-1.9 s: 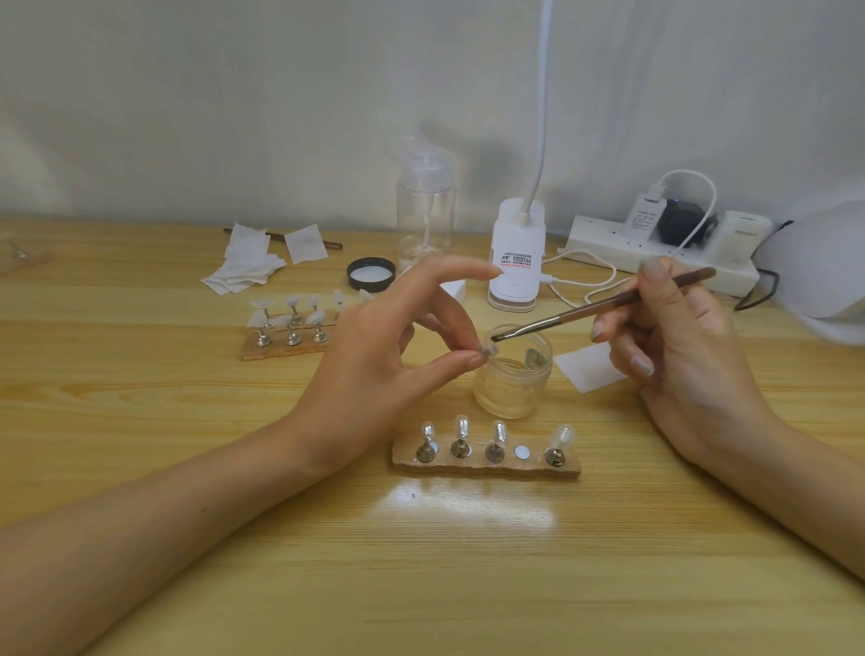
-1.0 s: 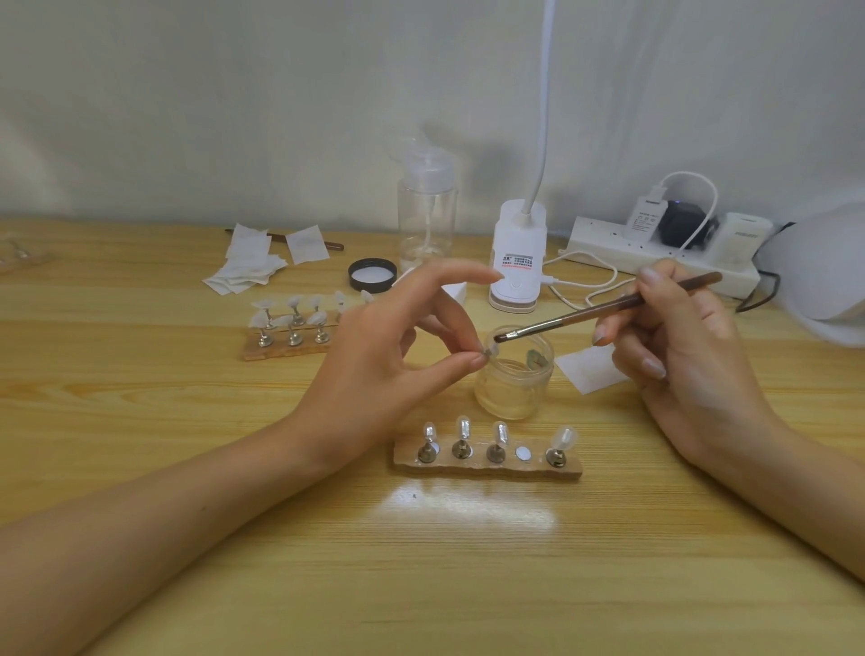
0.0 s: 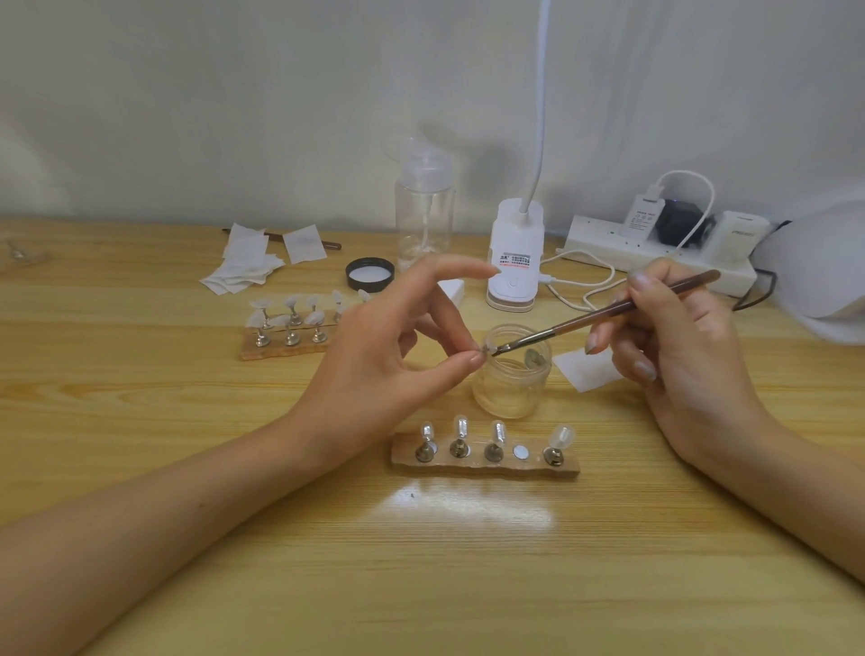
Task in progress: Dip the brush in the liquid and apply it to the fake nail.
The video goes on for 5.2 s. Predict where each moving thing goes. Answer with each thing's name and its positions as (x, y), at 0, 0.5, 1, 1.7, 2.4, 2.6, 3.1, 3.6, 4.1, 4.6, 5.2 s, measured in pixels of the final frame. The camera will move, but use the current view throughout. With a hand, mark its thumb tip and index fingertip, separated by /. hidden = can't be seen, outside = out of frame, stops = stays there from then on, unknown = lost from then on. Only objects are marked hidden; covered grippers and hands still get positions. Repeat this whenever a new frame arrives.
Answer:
brown-handled nail brush: (605, 312) (618, 303) (617, 306) (622, 309) (673, 293) (679, 294) (687, 294) (619, 305) (603, 319) (608, 310) (605, 318)
left hand: (485, 345)/(492, 265) (483, 346)/(490, 268) (483, 348)/(492, 265) (499, 361)/(487, 264) (493, 361)/(491, 273) (494, 362)/(493, 274) (496, 364)/(492, 277) (494, 364)/(492, 277) (499, 362)/(494, 275) stops
right hand: (634, 268)/(637, 302) (648, 259)/(648, 294) (656, 258)/(649, 294) (652, 264)/(651, 295) (692, 260)/(689, 255) (696, 270)/(703, 258) (704, 268)/(710, 258) (655, 256)/(661, 293) (629, 272)/(643, 306) (642, 268)/(653, 305) (636, 273)/(647, 305)

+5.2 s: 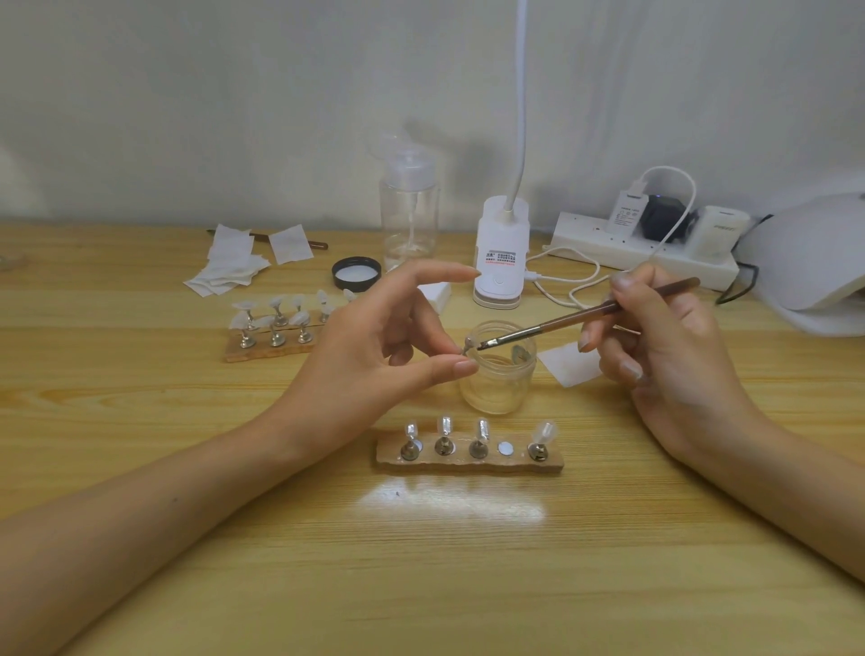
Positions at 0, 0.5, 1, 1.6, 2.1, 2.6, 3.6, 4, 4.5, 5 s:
brown-handled nail brush: (588, 314) (596, 305) (586, 311) (593, 306) (587, 310) (591, 306) (608, 303) stops
clear fake nail on metal stand: (469, 345) (471, 346) (472, 349) (475, 349) (475, 349) (475, 350) (484, 323) (524, 456) (510, 432) hidden
left hand: (483, 356)/(475, 270) (478, 351)/(476, 268) (471, 344)/(481, 268) (473, 342)/(483, 269) (474, 343)/(483, 272) (475, 342)/(483, 271) (494, 326)/(471, 215) (536, 457)/(610, 333) (518, 442)/(565, 302) (548, 454)/(602, 325)
right hand: (617, 268)/(628, 300) (627, 263)/(640, 298) (618, 264)/(624, 299) (634, 254)/(633, 294) (624, 256)/(622, 295) (630, 256)/(628, 295) (635, 262)/(642, 294) stops

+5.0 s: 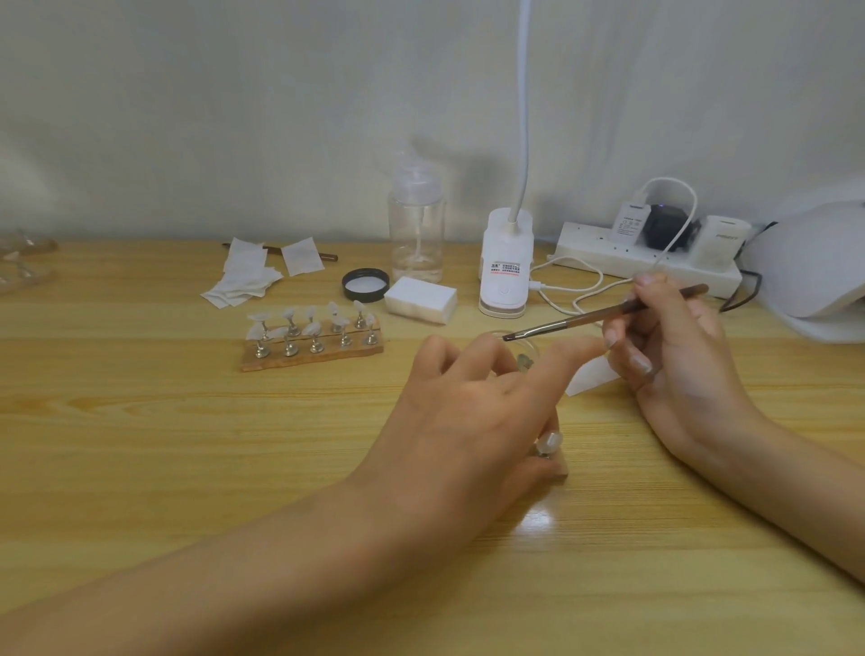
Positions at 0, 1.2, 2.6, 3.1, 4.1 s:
clear fake nail on metal stand: (547, 445) (460, 339) (477, 350) stops
left hand: (552, 460)/(601, 335) (475, 339)/(450, 249) (470, 349)/(460, 271) (472, 348)/(461, 273) (480, 365)/(463, 286)

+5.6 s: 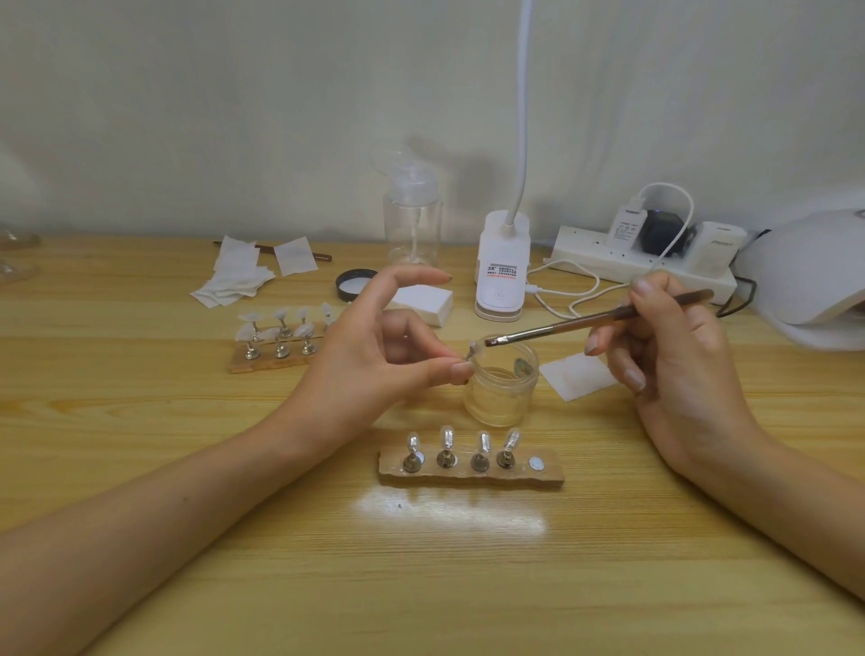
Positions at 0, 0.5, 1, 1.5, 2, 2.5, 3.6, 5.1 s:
left hand: (477, 371)/(456, 277) (478, 367)/(458, 282) (476, 368)/(459, 282) (476, 370)/(461, 284) (475, 371)/(462, 286) (477, 372)/(463, 287) (475, 371)/(469, 292) (474, 369)/(467, 296)

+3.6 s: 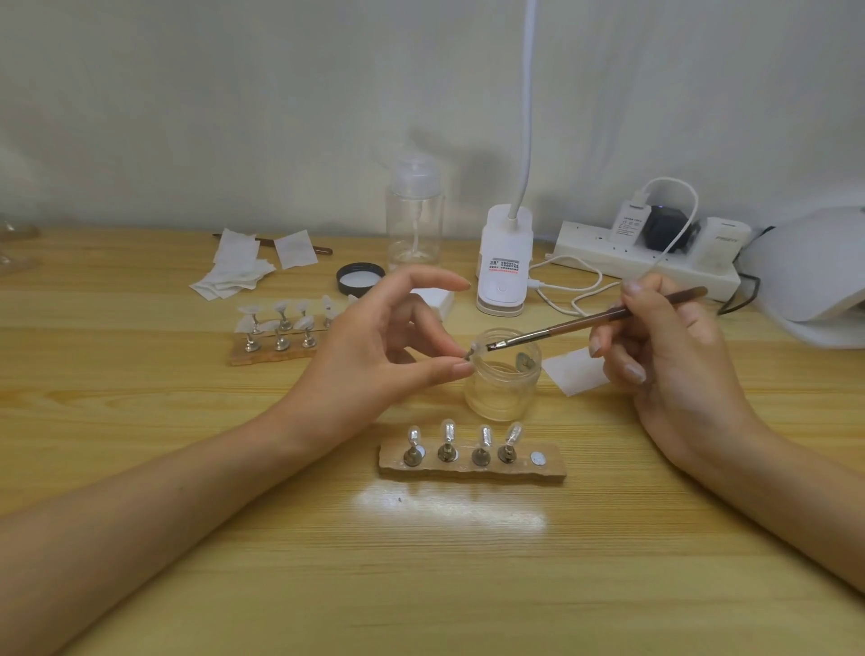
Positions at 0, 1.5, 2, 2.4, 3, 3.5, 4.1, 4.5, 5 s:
brown-handled nail brush: (596, 319) (589, 314) (582, 310) (576, 313) (598, 308) (585, 315) (598, 317) (599, 320) (607, 312)
left hand: (477, 365)/(471, 285) (475, 363)/(469, 289) (476, 366)/(470, 293) (474, 365)/(470, 294) (478, 367)/(471, 293) (479, 369)/(475, 296) (479, 370)/(474, 309) (477, 372)/(471, 322) (477, 372)/(472, 320)
right hand: (624, 276)/(633, 310) (630, 265)/(624, 301) (624, 261)/(618, 300) (618, 264)/(615, 304) (633, 261)/(637, 301) (626, 267)/(624, 306) (628, 270)/(633, 306) (628, 274)/(634, 308) (635, 267)/(646, 305)

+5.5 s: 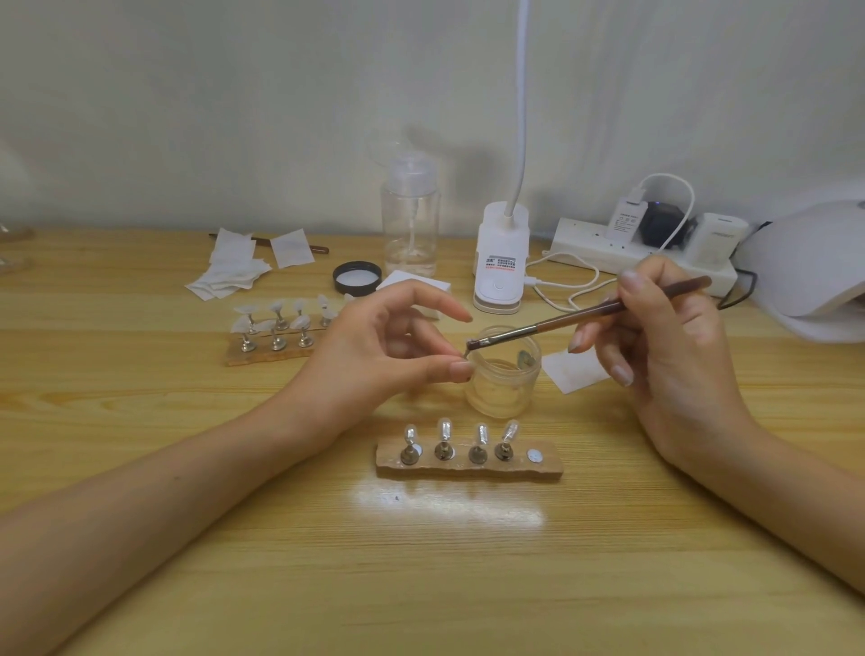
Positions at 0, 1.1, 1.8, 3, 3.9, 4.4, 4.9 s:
left hand: (474, 370)/(468, 317) (473, 362)/(469, 294) (468, 359)/(465, 294) (472, 354)/(466, 289) (473, 357)/(464, 299) stops

